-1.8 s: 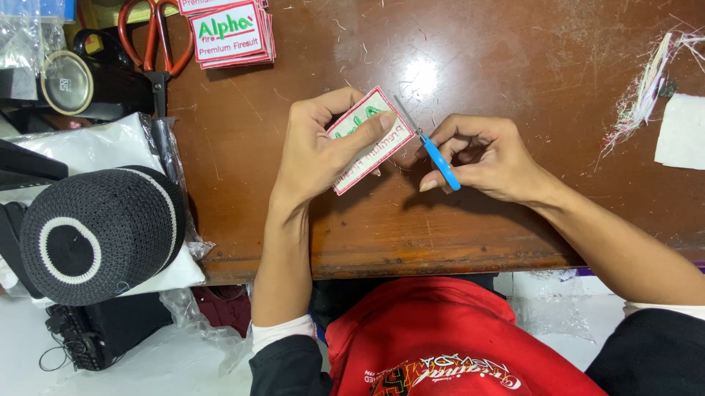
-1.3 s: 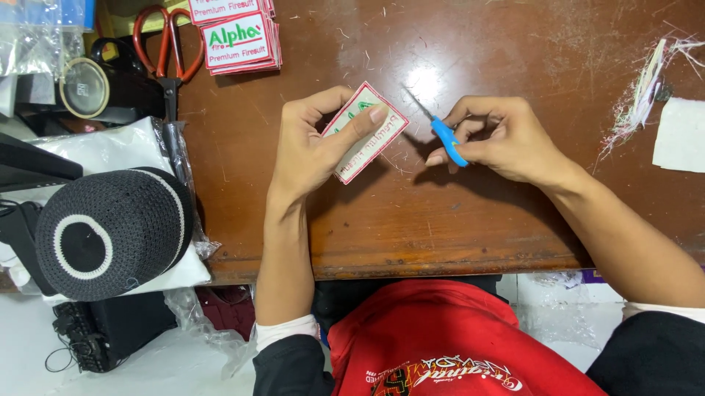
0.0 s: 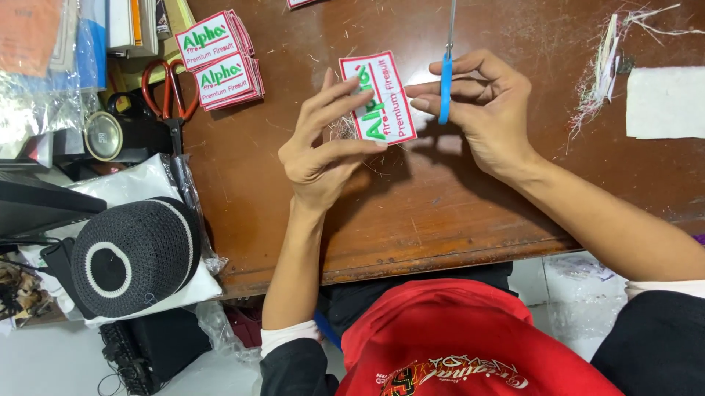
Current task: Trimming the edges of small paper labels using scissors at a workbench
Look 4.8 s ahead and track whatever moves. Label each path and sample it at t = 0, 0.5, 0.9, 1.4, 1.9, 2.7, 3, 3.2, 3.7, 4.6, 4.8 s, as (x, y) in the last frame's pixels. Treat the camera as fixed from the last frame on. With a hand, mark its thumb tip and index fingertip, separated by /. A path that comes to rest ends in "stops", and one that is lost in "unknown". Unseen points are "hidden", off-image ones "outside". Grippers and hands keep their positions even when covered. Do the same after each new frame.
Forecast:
red-bordered Alpha label: (377, 99) (382, 96) (389, 83) (395, 72) (397, 68) (399, 69) (395, 77) (396, 75) (394, 73) (346, 103) (329, 97)
small blue-handled scissors: (447, 62) (438, 69) (448, 64) (459, 57) (459, 61) (461, 62) (451, 82) (453, 83) (447, 74) (433, 80) (402, 129)
left hand: (376, 148)/(379, 143) (382, 144)/(386, 142) (384, 133)/(346, 95) (402, 139)/(386, 109) (393, 146)/(381, 151) (371, 116)/(368, 145) (409, 132)/(414, 125) (402, 130)/(407, 128) (396, 133)/(391, 130) (364, 111)/(361, 108) (348, 101)/(347, 98)
right hand: (417, 104)/(439, 78) (415, 114)/(433, 92) (419, 107)/(445, 85) (422, 102)/(461, 73) (422, 98)/(464, 70) (424, 99)/(465, 73) (421, 102)/(460, 81) (422, 101)/(461, 80) (419, 97)/(452, 74) (416, 130)/(432, 98) (404, 173)/(402, 152)

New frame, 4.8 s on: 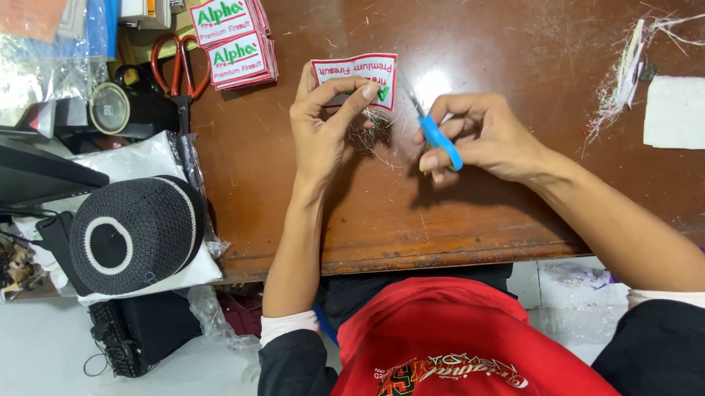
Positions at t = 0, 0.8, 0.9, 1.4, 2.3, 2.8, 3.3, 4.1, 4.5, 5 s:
red-bordered Alpha label: (355, 82) (343, 80) (343, 81) (343, 78) (370, 88) (414, 62) (386, 115) (369, 78) (367, 69) (377, 76)
small blue-handled scissors: (426, 121) (414, 126) (415, 128) (415, 127) (459, 68) (485, 45) (445, 80) (417, 126) (413, 134) (425, 115)
left hand: (374, 88)/(372, 86) (363, 86)/(361, 80) (363, 86)/(361, 80) (363, 87)/(362, 81) (383, 100)/(379, 90) (390, 123)/(390, 121) (389, 114)/(379, 72) (357, 87)/(342, 88) (350, 82)/(341, 73) (359, 88)/(358, 75)
right hand: (425, 166)/(423, 145) (419, 156)/(408, 154) (419, 158)/(408, 154) (418, 159)/(410, 155) (428, 114)/(454, 88) (448, 81)/(486, 57) (425, 115)/(451, 94) (416, 165)/(418, 148) (413, 169)/(415, 155) (417, 153)/(421, 138)

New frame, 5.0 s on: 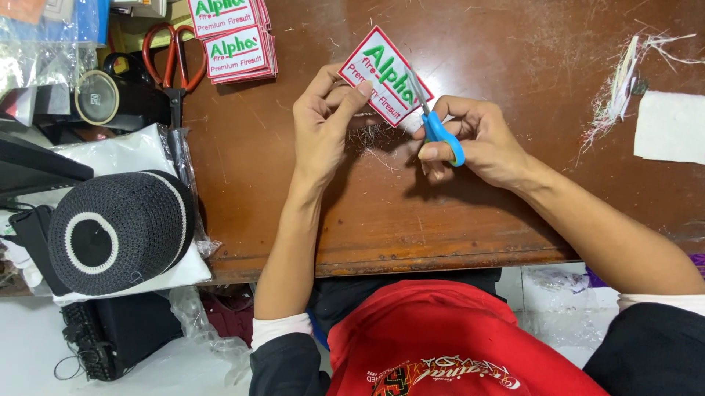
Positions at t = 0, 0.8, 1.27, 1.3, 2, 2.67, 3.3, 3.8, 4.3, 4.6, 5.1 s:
red-bordered Alpha label: (386, 76) (434, 128) (412, 88) (413, 88) (424, 95) (433, 89) (431, 121) (443, 112) (434, 117) (433, 125) (405, 116)
small blue-handled scissors: (431, 118) (457, 88) (423, 134) (422, 135) (426, 128) (425, 128) (489, 89) (467, 107) (459, 115) (468, 97) (436, 136)
left hand: (367, 87)/(365, 74) (413, 118)/(416, 103) (373, 87)/(376, 76) (374, 87)/(378, 78) (380, 92)/(382, 90) (389, 93)/(392, 89) (402, 103)/(406, 90) (428, 115)/(418, 103) (416, 111)/(415, 106) (414, 109)/(416, 105) (391, 97)/(390, 94)
right hand: (422, 155)/(426, 140) (429, 119)/(465, 87) (422, 177)/(430, 152) (421, 177)/(429, 155) (428, 162)/(416, 150) (427, 161)/(412, 148) (446, 96)/(466, 80) (439, 107)/(474, 93) (435, 112)/(467, 101) (437, 109)/(473, 94) (434, 185)/(440, 160)

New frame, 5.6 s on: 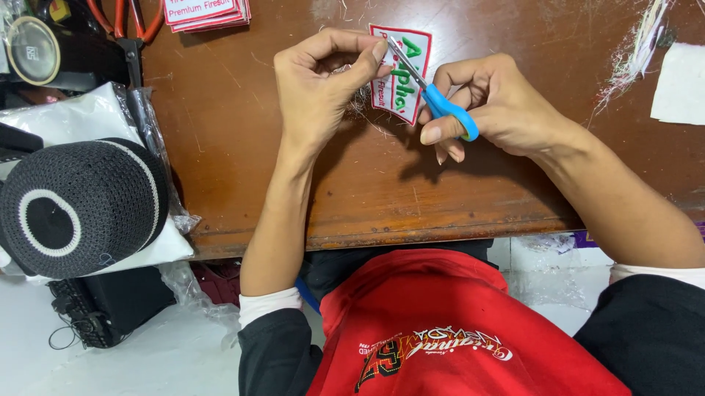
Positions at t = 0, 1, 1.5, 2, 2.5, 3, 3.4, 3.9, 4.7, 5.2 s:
red-bordered Alpha label: (400, 74) (399, 75) (397, 76) (413, 82) (425, 61) (435, 50) (435, 56) (428, 63) (393, 29) (396, 32)
small blue-handled scissors: (430, 92) (430, 89) (428, 86) (468, 40) (486, 18) (479, 28) (468, 44) (467, 42) (425, 83) (423, 82)
left hand: (385, 48)/(381, 45) (387, 50)/(384, 49) (383, 51)/(381, 48) (396, 60)/(395, 54) (367, 89)/(366, 41) (419, 77)/(410, 46) (415, 67)/(416, 53) (412, 75)/(412, 70) (379, 41)/(377, 34) (382, 43)/(381, 36)
right hand: (424, 142)/(430, 124) (426, 139)/(430, 123) (425, 138)/(436, 119) (430, 76)/(476, 48) (440, 56)/(478, 29) (437, 62)/(480, 46) (433, 74)/(476, 53) (431, 73)/(475, 50) (418, 126)/(437, 121) (415, 126)/(432, 115)

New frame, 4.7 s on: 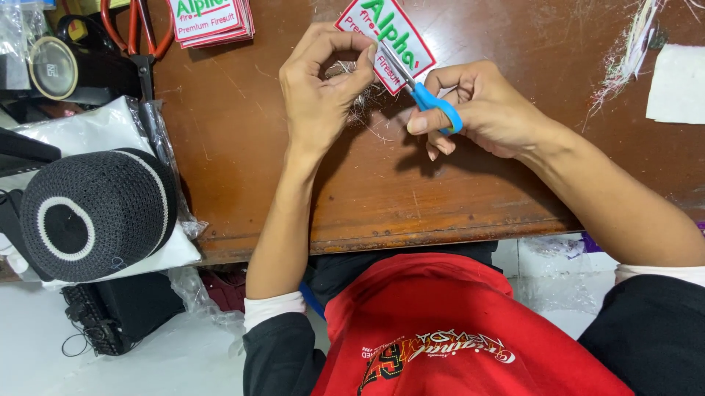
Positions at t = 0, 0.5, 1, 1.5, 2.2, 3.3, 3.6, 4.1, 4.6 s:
red-bordered Alpha label: (386, 40) (388, 42) (386, 36) (391, 32) (390, 27) (408, 33) (427, 24) (418, 30) (399, 9)
small blue-handled scissors: (418, 89) (417, 88) (410, 100) (409, 95) (411, 93) (487, 21) (505, 9) (494, 20) (490, 18)
left hand: (373, 51)/(370, 44) (376, 53)/(374, 46) (368, 44)/(370, 42) (370, 45)/(372, 43) (369, 45)/(371, 42) (383, 53)/(386, 48) (379, 68)/(389, 82) (394, 67)/(360, 30) (380, 49)/(368, 14)
right hand: (412, 130)/(431, 125) (410, 130)/(426, 119) (406, 139)/(421, 132) (405, 128)/(401, 126) (411, 118)/(400, 125) (435, 58)/(486, 36) (451, 36)/(496, 16) (441, 50)/(490, 34) (432, 62)/(484, 37)

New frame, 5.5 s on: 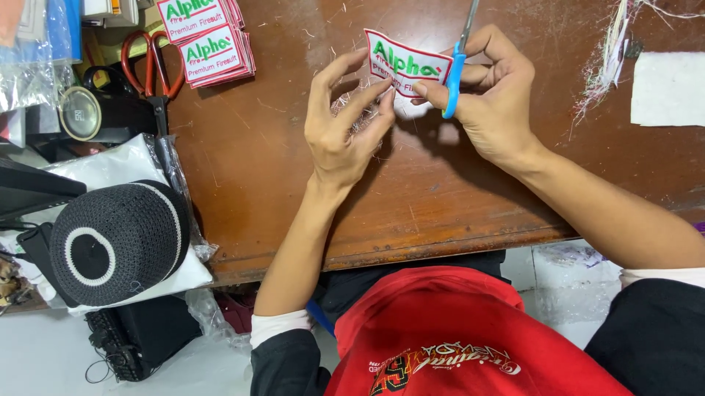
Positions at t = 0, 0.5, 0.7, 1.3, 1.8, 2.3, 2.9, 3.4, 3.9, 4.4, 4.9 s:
red-bordered Alpha label: (408, 65) (406, 66) (406, 66) (406, 62) (403, 50) (419, 52) (404, 62) (396, 69) (409, 47) (388, 67) (405, 60)
small blue-handled scissors: (459, 56) (458, 55) (460, 52) (467, 34) (461, 55) (457, 63) (447, 68) (442, 65) (459, 45) (451, 51) (462, 57)
left hand: (389, 91)/(385, 78) (389, 95)/(386, 88) (386, 92)/(379, 79) (385, 96)/(374, 76) (386, 91)/(372, 76) (402, 98)/(397, 81) (394, 95)/(389, 90) (386, 104)/(388, 98) (369, 112)/(355, 76) (366, 92)/(346, 68) (388, 97)/(375, 78)
right hand: (416, 88)/(458, 64) (417, 85)/(459, 63) (418, 84)/(459, 61) (421, 74)/(451, 57) (413, 87)/(426, 63) (415, 89)/(462, 72) (407, 96)/(452, 75) (410, 94)/(450, 70) (418, 76)/(460, 55) (411, 91)/(448, 66) (417, 86)/(461, 65)

